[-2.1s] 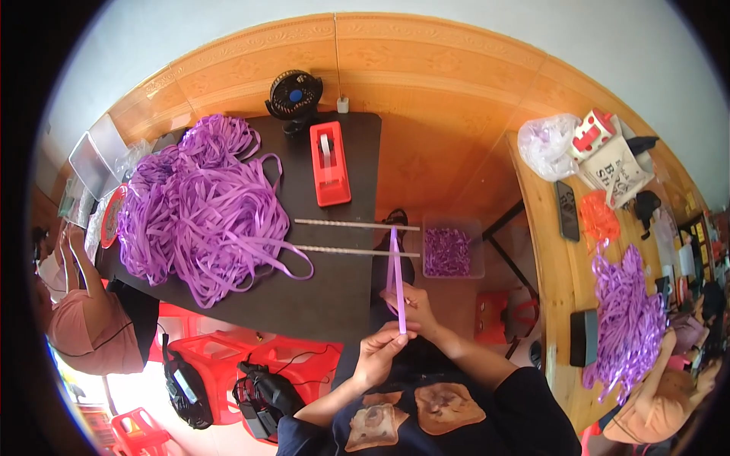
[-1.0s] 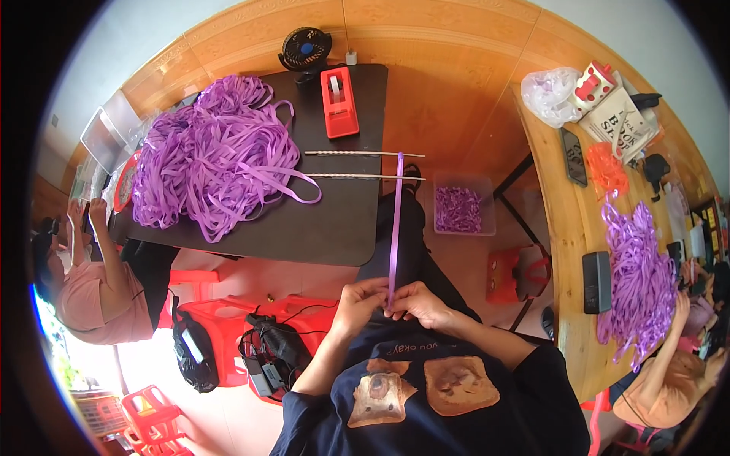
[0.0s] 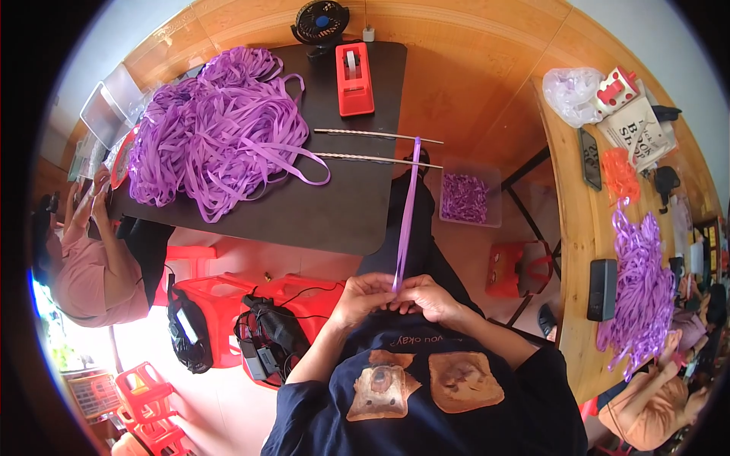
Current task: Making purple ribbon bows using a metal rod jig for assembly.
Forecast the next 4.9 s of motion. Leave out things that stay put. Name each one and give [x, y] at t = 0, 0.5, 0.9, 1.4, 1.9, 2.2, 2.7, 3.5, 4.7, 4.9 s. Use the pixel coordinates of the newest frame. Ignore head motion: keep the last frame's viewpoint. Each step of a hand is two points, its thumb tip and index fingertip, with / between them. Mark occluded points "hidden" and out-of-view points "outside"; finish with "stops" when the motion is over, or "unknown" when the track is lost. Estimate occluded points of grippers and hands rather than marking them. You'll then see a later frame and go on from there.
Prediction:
purple ribbon strip: [407, 215] [408, 215] [408, 217] [415, 218] [423, 221] [431, 217] [462, 237] [465, 256] [458, 248] [454, 247]
left hand: [392, 296]/[396, 281] [396, 294]/[395, 286] [393, 293]/[395, 289] [415, 245]/[415, 243] [426, 181]/[426, 183] [422, 165]/[421, 166] [456, 202]/[456, 202] [456, 248]/[461, 262] [455, 273]/[459, 266] [448, 268]/[453, 253]
right hand: [395, 295]/[394, 299] [395, 296]/[396, 302] [396, 298]/[396, 301] [407, 296]/[406, 298] [420, 292]/[422, 292] [434, 289]/[436, 287] [467, 265]/[470, 250] [473, 258]/[473, 250] [469, 264]/[472, 261] [463, 257]/[465, 258]

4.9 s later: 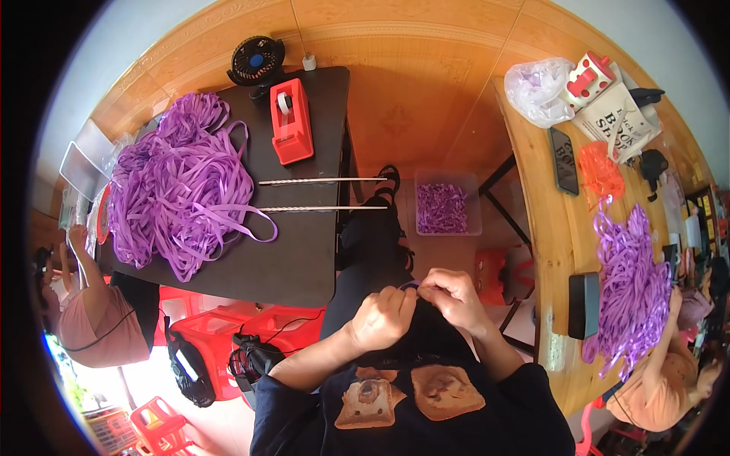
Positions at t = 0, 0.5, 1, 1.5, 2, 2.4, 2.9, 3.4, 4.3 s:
purple ribbon strip: [412, 284] [416, 283] [419, 271] [393, 192] [367, 191] [375, 234] [362, 249] stops
left hand: [408, 304]/[411, 290] [412, 298]/[420, 298] [408, 285]/[413, 289] [392, 220]/[394, 216] [371, 209]/[373, 204] [387, 290]/[389, 287] [354, 329]/[359, 325] [356, 319]/[360, 314] [357, 327]/[356, 302]
right hand: [422, 293]/[423, 294] [426, 288]/[424, 288] [432, 265]/[431, 261] [404, 172]/[399, 165] [362, 182]/[362, 179] [367, 260]/[369, 257] [367, 312]/[370, 318] [367, 328]/[366, 329] [363, 324]/[365, 331]

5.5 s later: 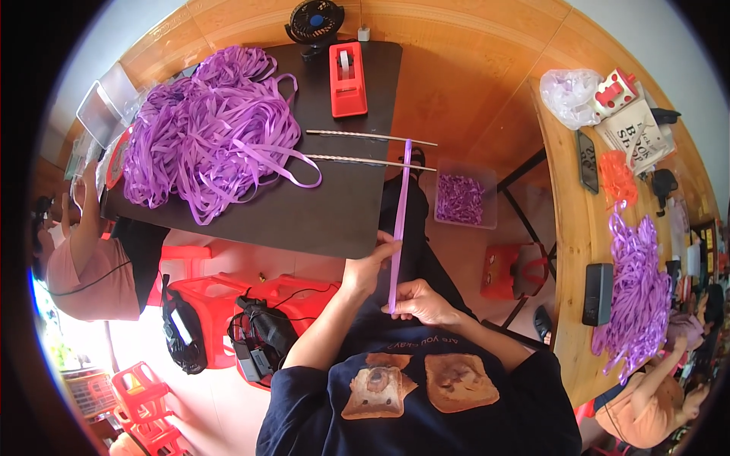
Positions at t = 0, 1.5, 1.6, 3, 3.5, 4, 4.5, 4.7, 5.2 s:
purple ribbon strip: [400, 226] [406, 210] [406, 209] [404, 209] [407, 195] [416, 125] [408, 141] [409, 152] [406, 174]
left hand: [397, 245]/[393, 244] [405, 248]/[411, 251] [405, 248]/[411, 251] [408, 258]/[417, 256] [406, 258]/[415, 255] [425, 254]/[431, 243] [418, 201]/[418, 189] [411, 174]/[403, 159] [405, 192]/[414, 192]
right hand: [386, 310]/[389, 310] [407, 196]/[409, 203] [407, 195]/[409, 202] [405, 188]/[396, 192] [407, 218]/[400, 206] [422, 99]/[421, 110] [405, 118]/[403, 128] [404, 144]/[402, 152] [409, 198]/[405, 210]

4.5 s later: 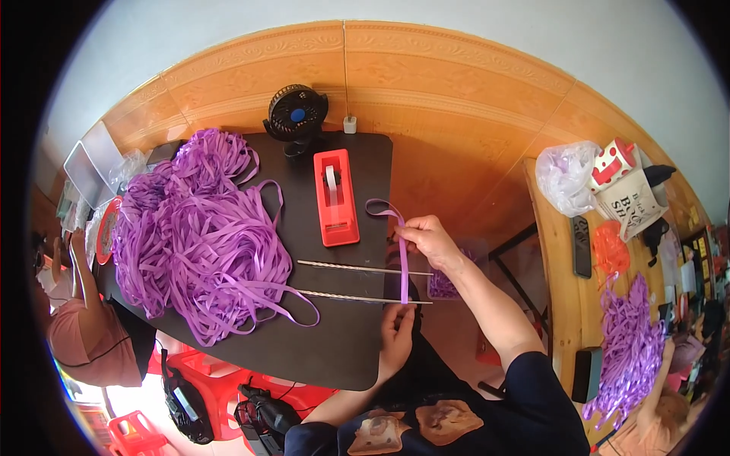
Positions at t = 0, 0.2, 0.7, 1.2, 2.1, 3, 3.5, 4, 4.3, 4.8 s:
purple ribbon strip: [403, 253] [404, 263] [401, 285] [400, 306] [405, 314] [405, 270] [401, 283] stops
left hand: [413, 314]/[413, 301] [406, 290]/[398, 273] [401, 306]/[409, 304] [399, 346]/[408, 344] [406, 369]/[409, 368] [406, 289]/[401, 274] [402, 285]/[407, 275] [397, 289]/[404, 279] [402, 293]/[405, 281] [415, 308]/[405, 293]
right hand: [399, 228]/[397, 239] [398, 251]/[396, 259] [405, 305]/[401, 318] [432, 331]/[431, 324] [406, 343]/[403, 340] [399, 252]/[398, 253] [404, 281]/[396, 282] [399, 303]/[397, 293] [402, 300]/[396, 299] [400, 304]/[394, 307]

